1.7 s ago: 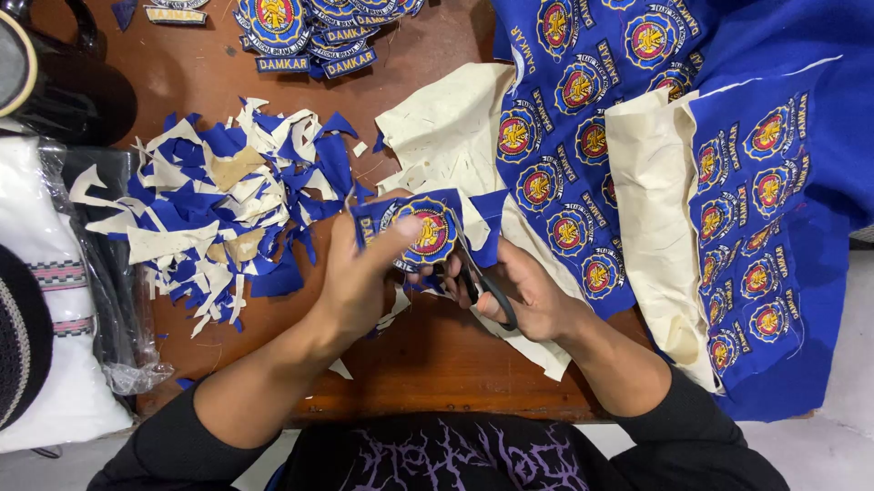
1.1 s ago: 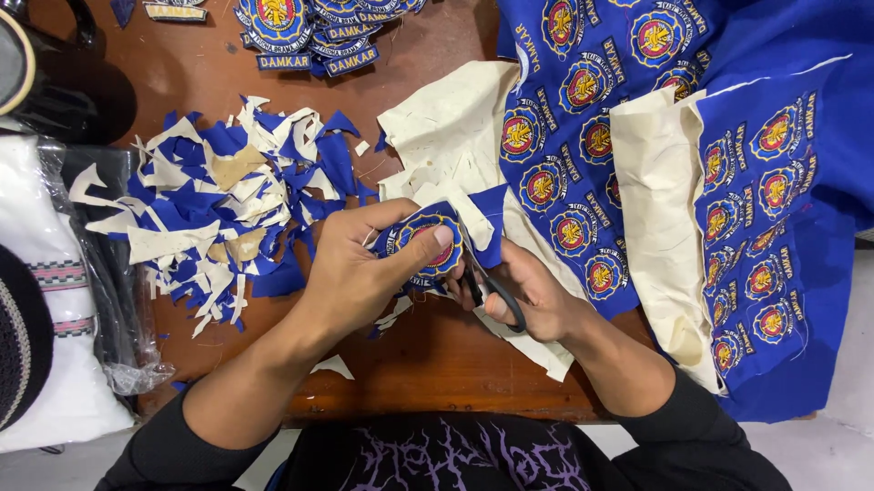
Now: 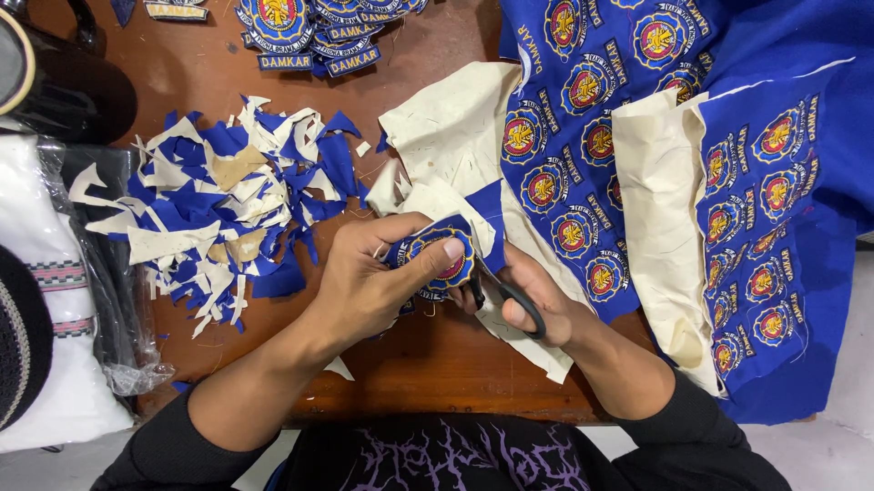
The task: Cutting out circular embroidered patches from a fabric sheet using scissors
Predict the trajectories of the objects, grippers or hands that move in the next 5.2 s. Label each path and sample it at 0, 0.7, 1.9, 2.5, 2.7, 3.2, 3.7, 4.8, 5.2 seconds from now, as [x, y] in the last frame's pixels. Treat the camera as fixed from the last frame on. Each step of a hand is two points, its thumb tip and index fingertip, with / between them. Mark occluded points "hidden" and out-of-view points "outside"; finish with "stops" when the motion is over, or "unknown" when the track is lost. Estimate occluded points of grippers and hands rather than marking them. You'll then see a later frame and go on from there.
blue embroidered DAMKAR patch: [436, 258] [437, 256] [439, 257] [439, 256] [439, 256] [440, 265] [439, 264] [449, 271] [447, 273]
right hand: [504, 319]/[451, 259] [503, 310]/[454, 240] [496, 307]/[453, 250] [493, 304]/[452, 254] [491, 304]/[450, 255] [514, 319]/[457, 258] [500, 306]/[456, 243] [492, 306]/[455, 225] [490, 306]/[454, 227]

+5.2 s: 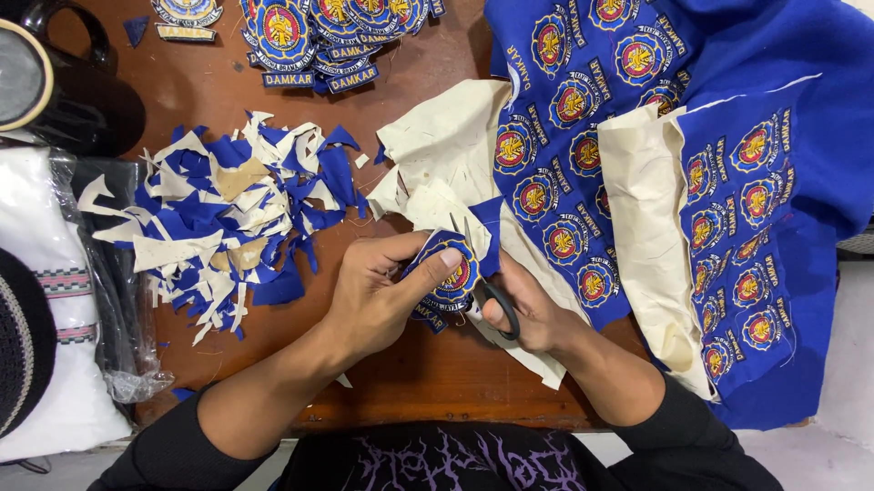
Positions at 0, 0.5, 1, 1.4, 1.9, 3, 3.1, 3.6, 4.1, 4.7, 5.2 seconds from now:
black-handled scissors: [482, 286] [481, 286] [484, 255] [489, 243] [488, 261] [517, 252] [517, 251] [516, 254] [555, 352] [498, 343] [499, 347]
blue embroidered DAMKAR patch: [444, 274] [445, 275] [439, 261] [437, 250] [441, 236] [450, 259] [450, 260] [458, 255] [443, 264] [446, 262] [440, 285]
left hand: [450, 251]/[451, 274] [451, 250]/[454, 277] [448, 246]/[446, 270] [447, 249]/[436, 239] [452, 243]/[434, 252] [464, 272]/[453, 268] [462, 272]/[454, 270] [471, 284]/[459, 274] [458, 291]/[458, 292] [462, 284]/[458, 285] [464, 316]/[461, 301]
right hand: [485, 305]/[450, 231] [474, 309]/[444, 237] [481, 285]/[472, 256] [477, 258]/[475, 224] [477, 272]/[492, 249] [474, 274]/[518, 231] [478, 273]/[518, 232] [486, 277]/[510, 239] [529, 380]/[530, 328] [496, 364]/[479, 329] [486, 375]/[489, 344]

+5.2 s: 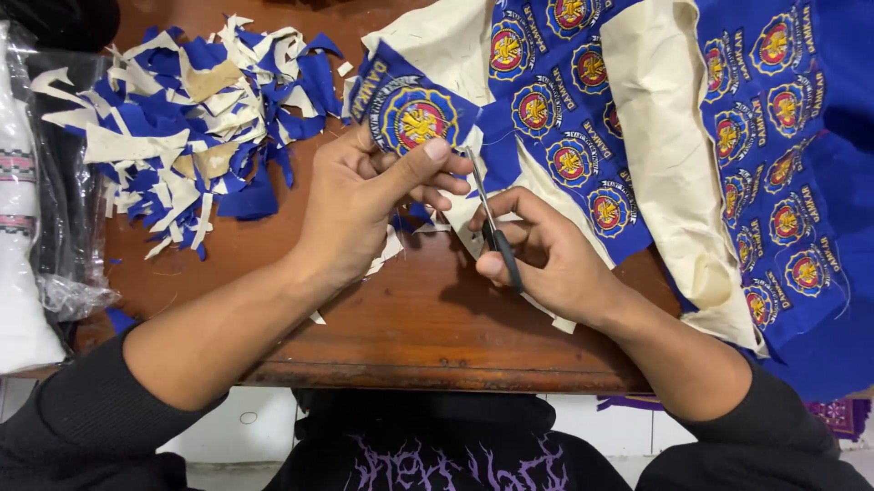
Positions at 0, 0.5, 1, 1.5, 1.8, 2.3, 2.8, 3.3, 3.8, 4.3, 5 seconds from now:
black-handled scissors: [492, 232] [493, 239] [498, 257] [502, 258] [499, 253] [499, 250] [497, 250] [494, 252] [493, 254] [491, 260] [494, 263]
blue embroidered DAMKAR patch: [412, 113] [430, 143] [444, 180] [447, 186] [447, 188] [446, 189] [446, 188] [443, 189] [441, 189] [435, 194] [440, 212]
left hand: [442, 150]/[441, 149] [462, 181]/[462, 210] [473, 210]/[472, 243] [475, 219]/[475, 244] [473, 221]/[471, 248] [473, 222]/[470, 252] [472, 219]/[466, 255] [473, 218]/[466, 257] [471, 218]/[465, 255] [463, 212]/[448, 252] [468, 221]/[444, 260]
right hand: [477, 263]/[480, 233] [491, 279]/[483, 245] [501, 313]/[495, 251] [534, 318]/[469, 251] [526, 310]/[480, 263] [526, 305]/[477, 261] [522, 307]/[470, 260] [512, 312]/[477, 268] [510, 315]/[471, 265] [506, 319]/[474, 273] [518, 317]/[478, 279]

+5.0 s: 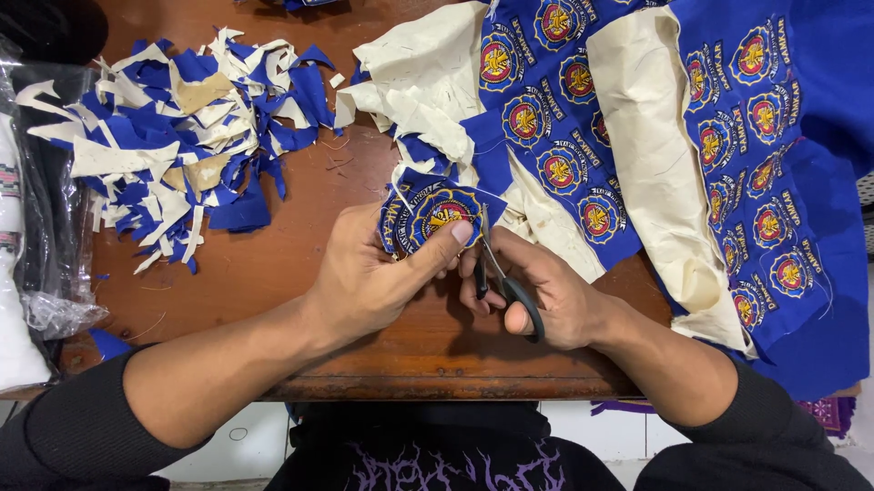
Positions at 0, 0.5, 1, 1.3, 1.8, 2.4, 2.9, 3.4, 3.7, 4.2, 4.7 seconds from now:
left hand: [464, 228]/[440, 267] [463, 226]/[447, 267] [463, 230]/[446, 268] [463, 234]/[452, 266] [469, 238]/[445, 278] [469, 240]/[453, 277] [469, 243]/[444, 273] [472, 241]/[460, 261] [471, 241]/[459, 261] [471, 237]/[459, 264] [466, 229]/[455, 253]
right hand: [515, 322]/[473, 286] [515, 322]/[475, 283] [511, 324]/[464, 278] [511, 322]/[462, 277] [522, 326]/[451, 267] [513, 324]/[461, 274] stops

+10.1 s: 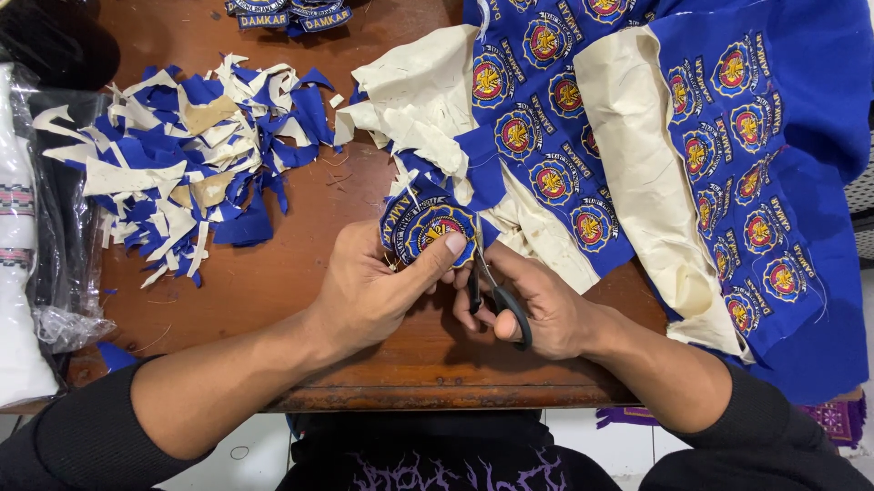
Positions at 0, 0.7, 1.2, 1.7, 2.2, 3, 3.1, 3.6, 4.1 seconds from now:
blue embroidered DAMKAR patch: [432, 229] [434, 233] [434, 232] [433, 238] [436, 245] [433, 248] [434, 251] stops
left hand: [458, 242]/[448, 273] [459, 244]/[447, 273] [464, 244]/[449, 279] [459, 250]/[447, 277] [460, 252]/[448, 277] [460, 256]/[450, 283] stops
right hand: [502, 334]/[456, 286] [503, 335]/[453, 285] [500, 333]/[451, 283] [497, 334]/[449, 283] [505, 338]/[449, 283] [499, 337]/[449, 278] stops

